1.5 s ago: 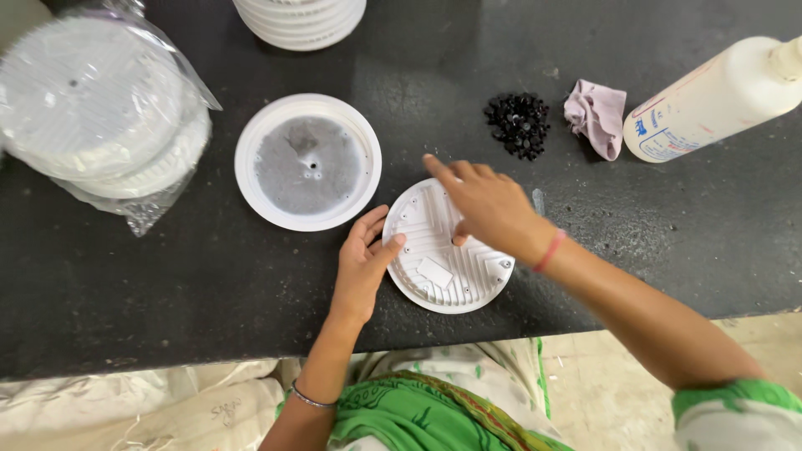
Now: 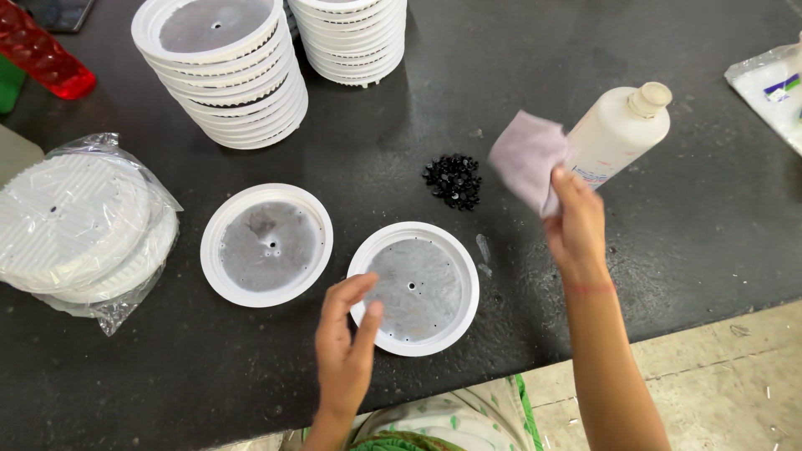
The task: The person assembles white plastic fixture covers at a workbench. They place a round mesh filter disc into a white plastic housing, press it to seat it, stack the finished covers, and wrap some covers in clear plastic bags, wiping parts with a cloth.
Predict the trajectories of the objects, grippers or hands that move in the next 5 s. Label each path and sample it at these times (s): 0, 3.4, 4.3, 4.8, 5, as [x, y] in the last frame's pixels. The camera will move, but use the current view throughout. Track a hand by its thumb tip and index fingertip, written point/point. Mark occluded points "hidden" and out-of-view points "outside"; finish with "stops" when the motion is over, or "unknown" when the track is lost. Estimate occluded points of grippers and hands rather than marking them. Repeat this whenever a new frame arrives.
pale pink cloth: [531, 159] [668, 194] [463, 305] [477, 343] [481, 339]
left hand: [378, 305]/[372, 276] [308, 331]/[308, 321] [447, 297]/[440, 304] [447, 306]/[440, 291] [460, 312]/[453, 306]
right hand: [559, 172]/[548, 165] [655, 139]/[639, 132] [495, 316]/[481, 258] [483, 337]/[469, 324] [496, 328]/[488, 323]

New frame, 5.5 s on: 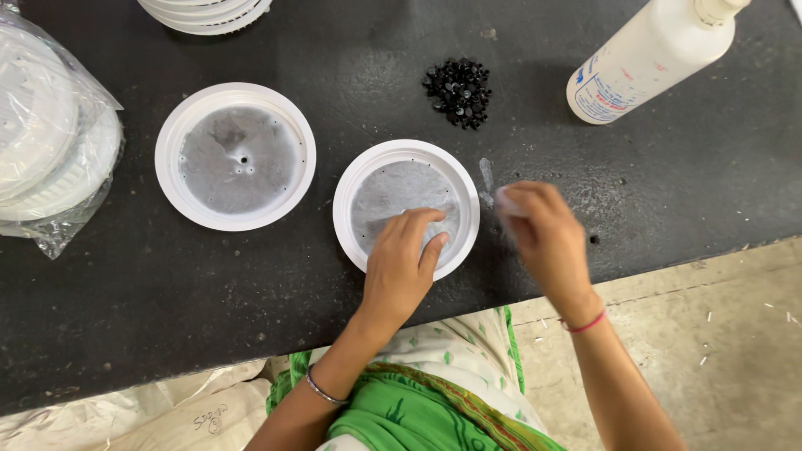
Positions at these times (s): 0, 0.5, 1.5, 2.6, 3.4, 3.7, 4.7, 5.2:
white round cover with smudged grey disc: [236, 157] [236, 157] [236, 157] [236, 157] [236, 157] [236, 157] [207, 252] [221, 245]
pale pink cloth: [506, 207] [471, 197] [411, 144] [344, 252] [503, 197] [499, 186] [262, 223] [113, 256]
left hand: [444, 239]/[438, 218] [436, 237]/[436, 215] [440, 233]/[435, 208] [461, 318]/[475, 310] [292, 241]/[286, 229] [260, 222]/[243, 204] [258, 257]/[230, 241] [277, 257]/[255, 244]
right hand: [510, 217]/[506, 198] [492, 209]/[471, 197] [419, 154]/[399, 156] [367, 255]/[349, 254] [526, 214]/[496, 208] [512, 190]/[495, 178] [272, 213]/[252, 213] [133, 237]/[121, 246]

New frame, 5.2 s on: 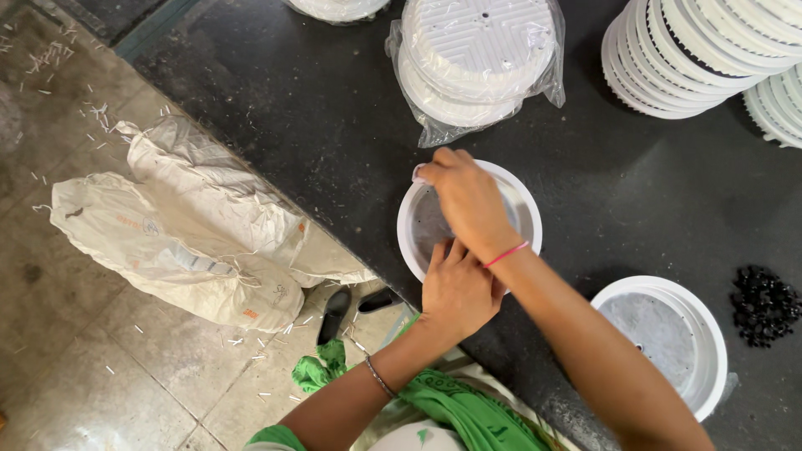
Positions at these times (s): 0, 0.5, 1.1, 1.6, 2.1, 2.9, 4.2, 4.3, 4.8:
pale pink cloth: [421, 174] [428, 165] [390, 235] [416, 172] [411, 187] [483, 282] [502, 164] [449, 169] [440, 159]
left hand: [501, 277]/[494, 252] [504, 280]/[501, 246] [510, 265]/[503, 234] [509, 275]/[505, 241] [508, 286]/[507, 257] [496, 195]/[501, 161] [490, 234]/[477, 230] stops
right hand: [446, 177]/[430, 172] [436, 174]/[423, 171] [408, 231]/[392, 229] [434, 181]/[421, 178] [435, 194]/[413, 192] [451, 319]/[437, 306] [500, 169]/[488, 170] [468, 167]/[453, 171] [452, 163]/[441, 166]

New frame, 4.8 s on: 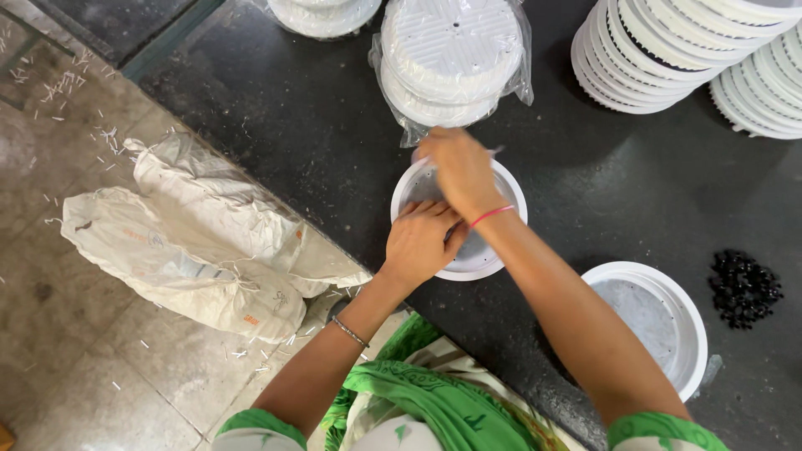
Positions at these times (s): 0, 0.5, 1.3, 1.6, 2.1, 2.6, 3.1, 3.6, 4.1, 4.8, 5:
white round cover with grey disc: [633, 336] [633, 336] [633, 336] [626, 341] [609, 335] [605, 334] [607, 337] [683, 344] outside outside outside
white round cover with smudged grey disc: [459, 213] [457, 213] [571, 187] stops
pale pink cloth: [422, 157] [509, 241] [781, 392] outside stops
small black plug: hidden hidden hidden hidden [715, 334] [719, 328] [660, 339] [757, 368] [686, 334] [683, 334] [680, 332]
left hand: [466, 226]/[460, 220] [473, 219]/[461, 217] [587, 359]/[606, 318] [568, 379]/[595, 380] [602, 275]/[603, 269] [584, 267]/[585, 261] [589, 284]/[588, 269] [668, 328]/[681, 310] outside [660, 105]/[673, 72] [566, 254]/[578, 213]
right hand: [433, 159]/[424, 163] [521, 241]/[514, 234] [800, 398]/outside [728, 330]/[737, 328] [720, 345]/[730, 340] [717, 335]/[731, 332] [660, 348]/[667, 334] [752, 374]/[763, 367] [685, 342]/[695, 336] [682, 341]/[692, 336] [679, 341]/[689, 336]

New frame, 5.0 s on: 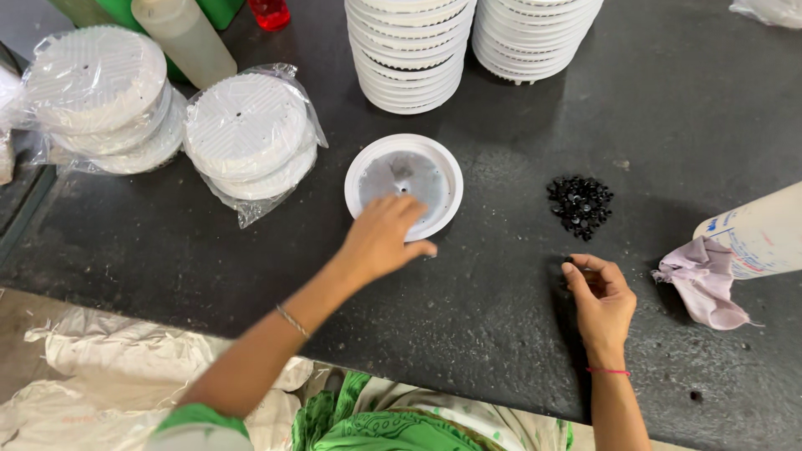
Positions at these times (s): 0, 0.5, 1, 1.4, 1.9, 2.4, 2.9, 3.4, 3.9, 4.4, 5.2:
white round cover with smudged grey disc: [403, 187] [452, 205] [484, 186] [614, 117] [630, 107] stops
tall stack of white covers: [410, 50] [410, 50] [410, 50] [410, 50] [410, 50] outside outside outside stops
small black plug: [566, 259] [563, 262] [539, 261] [550, 249] [544, 248] [539, 250] [542, 248] [542, 245] [595, 259] stops
white ribbed cover pair: [246, 125] [246, 125] [246, 125] [246, 125] [246, 125] [246, 125] [246, 125] [246, 125] [252, 122] [342, 190] [440, 251]
clear plastic bag: [252, 123] [252, 123] [252, 123] [252, 123] [252, 123] [252, 123] [252, 123] [252, 123] [257, 119] [345, 189] [440, 252]
left hand: [429, 243]/[420, 205] [422, 191]/[426, 188] [466, 172]/[468, 167] [610, 148]/[614, 145] [509, 115]/[523, 87] [417, 97]/[442, 64] [385, 56]/[405, 21] [361, 37]/[349, 32] [230, 107]/[211, 136] [338, 158]/[304, 132] [433, 244]/[438, 216]
right hand: [568, 267]/[576, 259] [568, 268]/[576, 260] [545, 268]/[551, 259] [539, 257]/[544, 249] [537, 258]/[541, 251] [542, 264]/[546, 255] [545, 266]/[551, 257] [548, 257]/[554, 248] [595, 253]/[603, 250] [474, 258]/[486, 230] [452, 266]/[453, 229]

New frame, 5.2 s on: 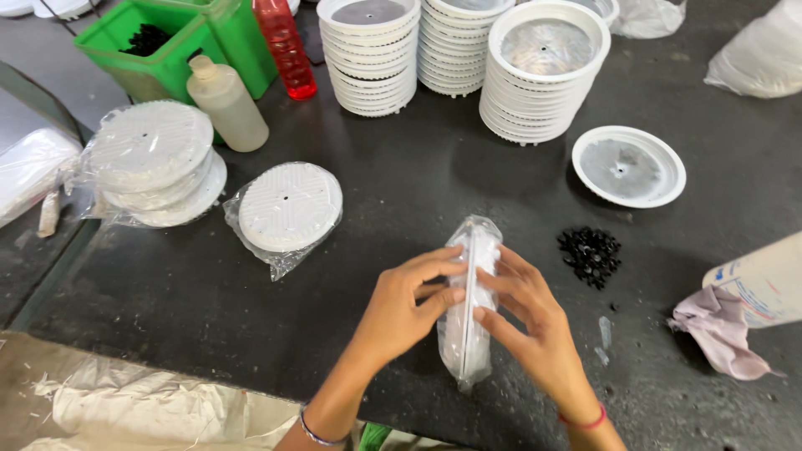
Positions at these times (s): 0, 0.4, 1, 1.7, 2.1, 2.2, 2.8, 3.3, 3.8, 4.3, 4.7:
small black plug: [614, 307] [614, 307] [614, 307] [614, 307] [614, 307] [614, 307] [614, 307] [614, 307] [615, 307] [615, 307] [492, 308]
white ribbed cover pair: [470, 301] [484, 312] [482, 315] [459, 353] [465, 351] [467, 351] [520, 330] [495, 321] [484, 318] stops
clear plastic bag: [470, 302] [484, 311] [499, 314] [470, 354] [479, 355] [482, 355] [390, 320] [396, 324] [388, 250] [397, 258] [394, 252]
left hand: [461, 294]/[465, 268] [465, 302]/[464, 298] [447, 285]/[444, 285] [505, 325]/[502, 323] [417, 291]/[403, 276] [411, 297]/[403, 290] [330, 263]/[328, 259] [380, 316]/[369, 307] [368, 229]/[370, 223] [392, 224]/[379, 217] [382, 215]/[387, 202]
right hand: [480, 316]/[479, 279] [510, 328]/[509, 321] [592, 335]/[587, 322] [546, 367]/[536, 358] [537, 360]/[531, 362] [535, 358]/[528, 360] [595, 345]/[589, 350] [531, 273]/[526, 275] [597, 295]/[598, 284] [619, 312]/[626, 305] [509, 318]/[506, 301]

